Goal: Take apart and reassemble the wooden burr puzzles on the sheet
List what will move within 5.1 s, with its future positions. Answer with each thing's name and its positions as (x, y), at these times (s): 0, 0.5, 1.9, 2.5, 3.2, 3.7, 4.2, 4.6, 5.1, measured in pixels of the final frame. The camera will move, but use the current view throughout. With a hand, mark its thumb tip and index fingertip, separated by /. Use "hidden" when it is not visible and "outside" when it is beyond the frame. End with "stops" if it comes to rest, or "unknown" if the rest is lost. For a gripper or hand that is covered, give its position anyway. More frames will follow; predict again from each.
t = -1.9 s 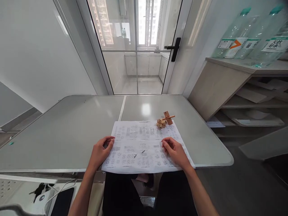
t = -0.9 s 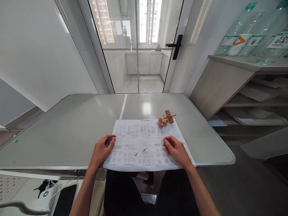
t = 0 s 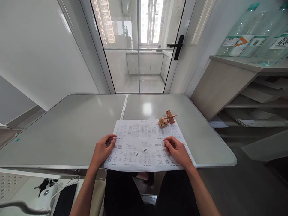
wooden puzzle slat with long slot: (172, 116) (172, 116) (169, 118) (172, 117) (157, 136) (142, 150) (144, 148) stops
notched wooden puzzle slat: (170, 117) (170, 117) (168, 118) (170, 117) (158, 136) (143, 151) stops
notched wooden puzzle slat: (171, 118) (171, 118) (168, 119) (171, 118) (159, 136) (144, 150) (146, 149) stops
left hand: (116, 138)/(117, 137) (116, 139)/(117, 137) (115, 140)/(116, 139) (115, 140)/(116, 139) (118, 140)/(120, 140) (150, 168)/(148, 138) (150, 163)/(147, 139) stops
right hand: (165, 140)/(164, 143) (165, 140)/(164, 143) (170, 122)/(170, 119) (176, 117)/(175, 117) (166, 139)/(167, 138) (151, 150)/(153, 149) (152, 150)/(152, 149) (152, 149)/(152, 150) (153, 151)/(152, 152)

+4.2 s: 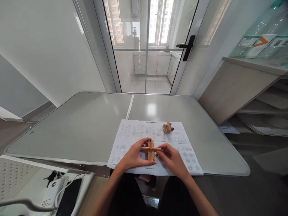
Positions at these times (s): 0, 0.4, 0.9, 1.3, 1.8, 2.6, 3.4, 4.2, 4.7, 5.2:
wooden puzzle slat with long slot: (151, 149) (151, 149) (151, 150) (151, 151) (150, 150) (150, 151) (149, 153) (150, 153) (151, 157) (148, 155)
notched wooden puzzle slat: (152, 150) (152, 150) (152, 152) (153, 152) (151, 151) (151, 151) (151, 152) (152, 152) (154, 157) (158, 152)
right hand: (158, 151)/(158, 150) (158, 150)/(158, 151) (159, 152)/(158, 153) (158, 152)/(159, 153) (157, 152)/(157, 154) (157, 152)/(153, 153) (157, 154)/(153, 155) (156, 157)/(155, 144) (154, 166)/(152, 143) (159, 158)/(157, 145)

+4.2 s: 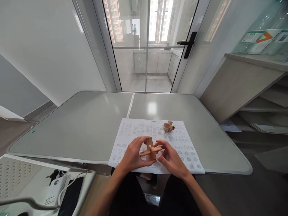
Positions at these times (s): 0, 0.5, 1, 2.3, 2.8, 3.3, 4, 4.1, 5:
wooden puzzle slat with long slot: (151, 151) (153, 155) (150, 154) (146, 143) (149, 148) (150, 149) (151, 150) (151, 150) (153, 149)
notched wooden puzzle slat: (151, 149) (153, 154) (152, 150) (146, 142) (149, 146) (150, 147) (149, 143) (149, 143) (151, 146)
notched wooden puzzle slat: (153, 151) (155, 156) (159, 150) (154, 149) (155, 146) stops
left hand: (154, 159)/(151, 139) (154, 162)/(155, 143) (156, 162)/(152, 140) (151, 151)/(144, 132) (154, 158)/(149, 137) (155, 159)/(150, 137) (154, 154)/(148, 134) (154, 154)/(148, 133) (148, 145)/(154, 139)
right hand: (157, 155)/(156, 143) (155, 164)/(153, 141) (160, 157)/(158, 143) (152, 155)/(154, 142) (159, 150)/(156, 147) (160, 150)/(155, 149) (160, 151)/(155, 150) (160, 150)/(156, 150) (162, 149)/(159, 151)

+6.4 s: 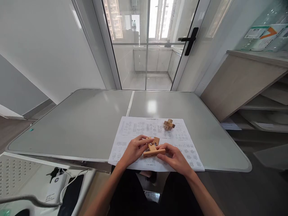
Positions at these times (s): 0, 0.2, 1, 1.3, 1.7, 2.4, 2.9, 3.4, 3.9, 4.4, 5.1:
wooden puzzle slat with long slot: (154, 152) (154, 153) (154, 154) (156, 150) (159, 145) (161, 149) (168, 143) (163, 153) (160, 149) (159, 151) (152, 145)
notched wooden puzzle slat: (152, 147) (152, 147) (152, 147) (152, 147) (151, 147) (152, 148) (156, 143) (149, 139) (150, 142) (151, 141) (149, 139)
left hand: (149, 143)/(155, 140) (149, 144)/(155, 139) (150, 145)/(157, 142) (148, 146)/(155, 145) (151, 147)/(154, 148) (154, 150)/(157, 151) (152, 145)/(153, 147) (148, 141)/(147, 137) (149, 144)/(149, 141) (150, 143)/(151, 140) (151, 147)/(151, 138)
right hand: (158, 155)/(159, 154) (159, 154)/(160, 155) (159, 157)/(161, 158) (162, 151)/(161, 157) (163, 149)/(161, 148) (163, 152)/(156, 148) (172, 142)/(166, 145) (161, 146)/(165, 153) (160, 142)/(162, 139) (161, 141)/(161, 138) (167, 139)/(164, 140)

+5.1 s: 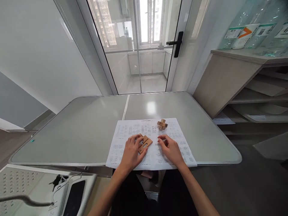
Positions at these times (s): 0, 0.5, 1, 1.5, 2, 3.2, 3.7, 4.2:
wooden puzzle slat with long slot: (146, 146) (130, 135) (124, 132) stops
notched wooden puzzle slat: (143, 140) (124, 130) (118, 127) stops
notched wooden puzzle slat: (144, 143) (127, 132) (121, 130) stops
left hand: (145, 148)/(145, 139) (131, 137)/(129, 130) (121, 137)/(119, 129) (113, 137)/(111, 133) (111, 137)/(112, 134) (112, 137)/(114, 135) (111, 137)/(113, 135) (108, 139)/(103, 146)
right hand: (159, 139)/(158, 140) (159, 140)/(157, 141) (158, 141)/(156, 142) (158, 141)/(156, 142) (158, 141)/(156, 142) (158, 141)/(157, 142) (159, 139)/(158, 139) (162, 125)/(166, 126)

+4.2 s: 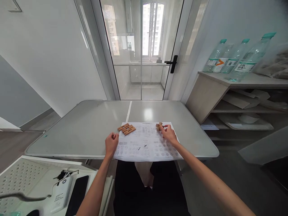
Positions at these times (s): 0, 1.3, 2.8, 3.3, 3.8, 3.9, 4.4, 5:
small chunky wooden burr puzzle: (159, 127) (145, 153) (145, 153) (146, 153) (151, 148) (151, 148) (150, 149) (150, 146)
left hand: (117, 134)/(113, 140) (146, 158)/(147, 147) (140, 155)/(151, 157) (142, 153)/(150, 152) (148, 148)/(156, 147) (148, 149)/(156, 148) (147, 148)/(154, 147) (149, 144)/(153, 143)
right hand: (161, 126)/(163, 127) (151, 156)/(149, 155) (147, 159)/(145, 172) (148, 160)/(148, 170) (153, 155)/(154, 162) (154, 154)/(154, 163) (152, 156)/(153, 163) (155, 152)/(156, 154)

